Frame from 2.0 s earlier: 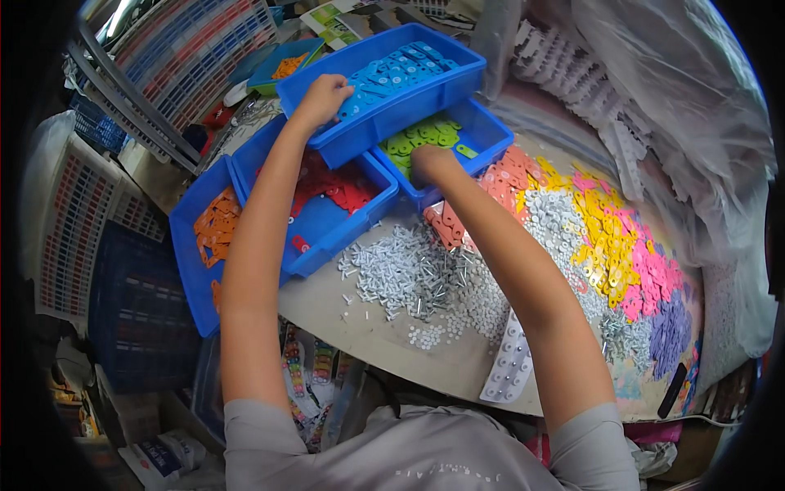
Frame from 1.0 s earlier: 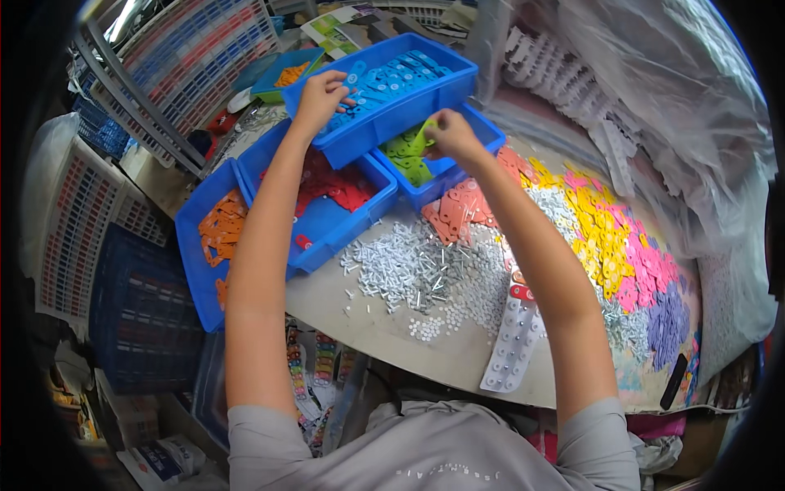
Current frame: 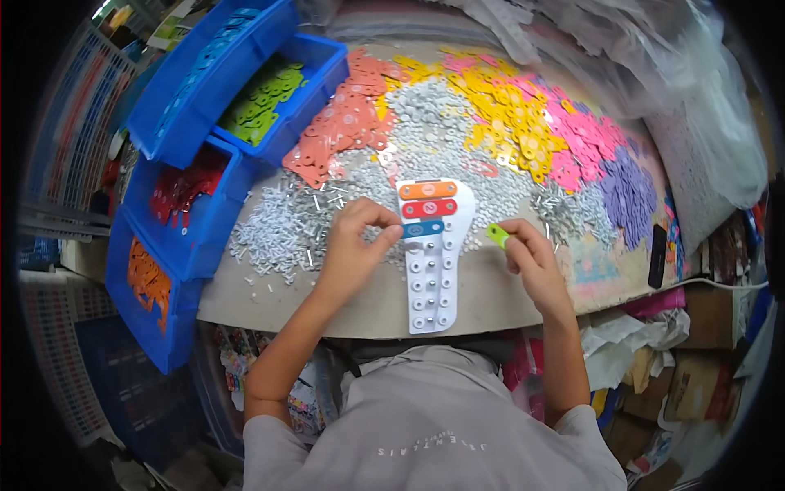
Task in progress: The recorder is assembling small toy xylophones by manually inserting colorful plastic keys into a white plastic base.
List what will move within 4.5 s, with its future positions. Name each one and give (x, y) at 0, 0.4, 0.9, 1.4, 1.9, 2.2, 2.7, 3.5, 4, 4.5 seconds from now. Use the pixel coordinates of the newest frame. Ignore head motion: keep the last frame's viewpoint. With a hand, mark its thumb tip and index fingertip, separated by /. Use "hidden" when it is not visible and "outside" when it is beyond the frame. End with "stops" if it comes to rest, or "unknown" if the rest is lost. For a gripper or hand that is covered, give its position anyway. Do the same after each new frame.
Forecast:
blue xylophone key: (422, 228) (433, 224) (439, 223) (435, 225) stops
green xylophone key: (498, 234) (488, 239) (503, 231) (451, 242) (425, 245) (429, 244) stops
salmon xylophone key: hidden hidden hidden hidden hidden hidden hidden (400, 232) (387, 255) (400, 256)
yellow xylophone key: hidden hidden hidden hidden hidden hidden hidden (519, 142) (456, 271) (431, 284)
left hand: (395, 230)/(393, 227) (408, 228)/(405, 223) (417, 228)/(413, 228) (416, 226)/(412, 213) (416, 248)/(399, 213) (397, 222)/(386, 199) (325, 161)/(310, 167) (395, 244)/(400, 239) (392, 255)/(397, 242) (395, 258)/(400, 254)
right hand: (510, 236)/(497, 229) (506, 246)/(504, 229) (505, 239)/(508, 209) (474, 238)/(480, 230) (455, 240)/(465, 240) (467, 239)/(478, 243) (514, 190)/(517, 189) (518, 149)/(525, 138) (477, 268)/(482, 260) (455, 285)/(462, 278)

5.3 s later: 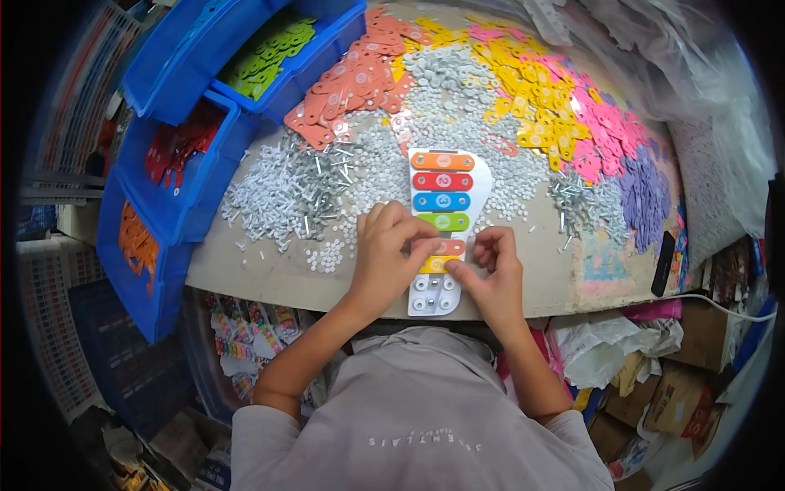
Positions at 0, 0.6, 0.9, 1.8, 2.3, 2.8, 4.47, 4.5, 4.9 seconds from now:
pink xylophone key: hidden hidden hidden (611, 167) (441, 303) (437, 287) (439, 275) stops
left hand: (436, 246)/(429, 239) (432, 322)/(417, 270) (433, 315)/(420, 268) (423, 304)/(400, 251) (437, 310)/(432, 303) (420, 279)/(410, 255) (403, 267)/(403, 257) stops
right hand: (449, 265)/(478, 242) (588, 179)/(589, 171) (591, 175)/(592, 169) (609, 164)/(610, 166) (456, 306)/(460, 299) (456, 283)/(461, 284) (633, 201)/(638, 197) (633, 202)/(638, 197) (609, 212)/(614, 201)

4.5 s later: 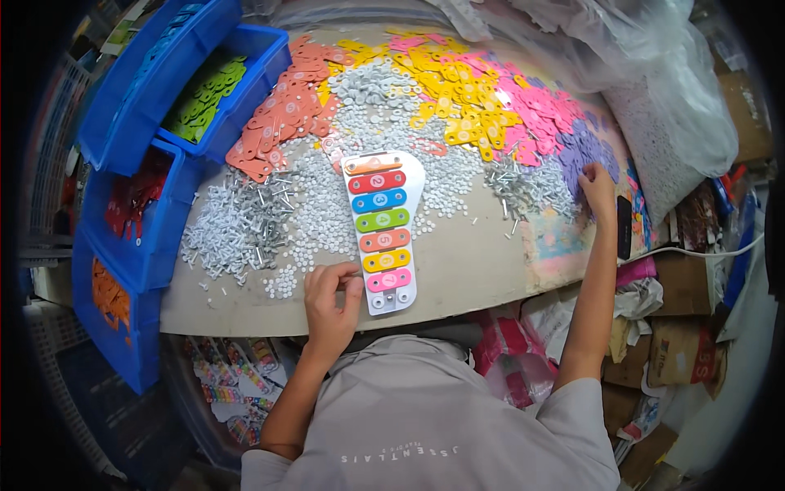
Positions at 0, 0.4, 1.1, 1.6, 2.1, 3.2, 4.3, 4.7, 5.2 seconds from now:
purple xylophone key: hidden (552, 185) (395, 302) stops
left hand: (356, 281)/(354, 272) (360, 281)/(355, 268) (388, 296)/(370, 265) (279, 279)/(272, 277) (238, 282)/(233, 280) (358, 158)/(360, 163) (371, 162)/(355, 173) (239, 198)/(237, 201) (252, 284)/(244, 283)
right hand: (580, 175)/(585, 170) (552, 189)/(554, 177) (413, 297)/(424, 290) (429, 284)/(434, 283) (511, 228)/(512, 226) (410, 150)/(413, 146) (402, 158)/(418, 167) (542, 177)/(547, 176) (544, 199)/(547, 195)

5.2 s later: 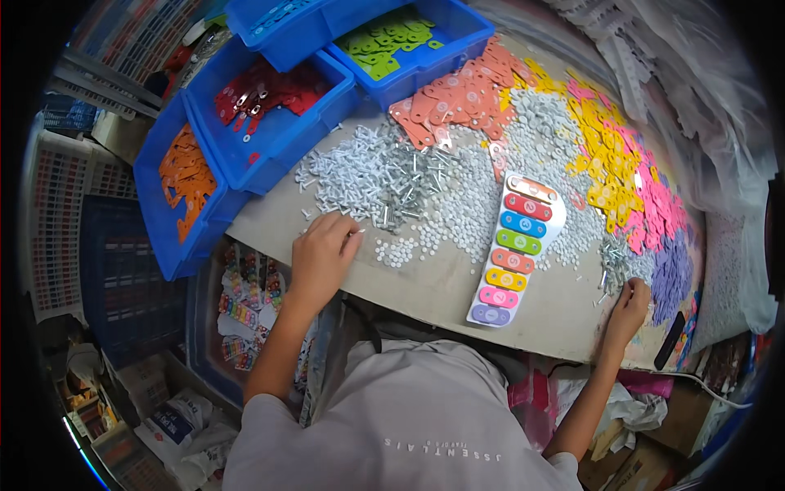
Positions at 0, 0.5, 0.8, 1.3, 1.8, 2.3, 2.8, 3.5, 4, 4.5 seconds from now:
left hand: (358, 236)/(351, 231) (456, 217)/(456, 210) (507, 195)/(507, 197) (519, 198)/(501, 190) (522, 203)/(502, 190) (426, 183)/(422, 176) (374, 179)/(372, 172) (484, 215)/(487, 209) (505, 216)/(505, 213) (512, 218)/(498, 189)
right hand: (628, 285)/(631, 283) (618, 256)/(618, 256) (557, 217)/(557, 222) (545, 209)/(555, 203) (540, 209)/(550, 214) (628, 259)/(631, 258) (629, 282)/(630, 285) (637, 278)/(638, 278) (547, 228)/(554, 225) (543, 225)/(564, 207)

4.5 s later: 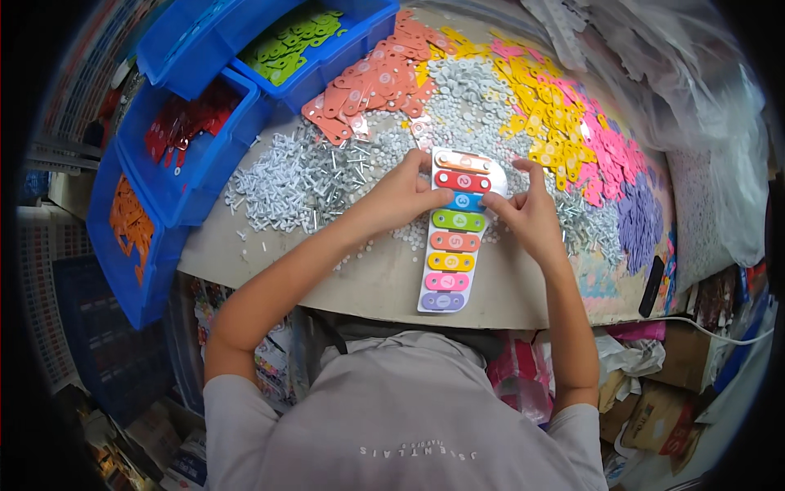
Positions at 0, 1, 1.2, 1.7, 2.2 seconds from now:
left hand: (450, 195)/(433, 168) (437, 197)/(420, 169) (407, 222)/(397, 201) (305, 182)/(301, 180) (276, 167)/(277, 164)
right hand: (486, 196)/(507, 173) (489, 193)/(501, 175) (589, 223)/(589, 222) (596, 244)/(598, 246) (517, 231)/(517, 228)

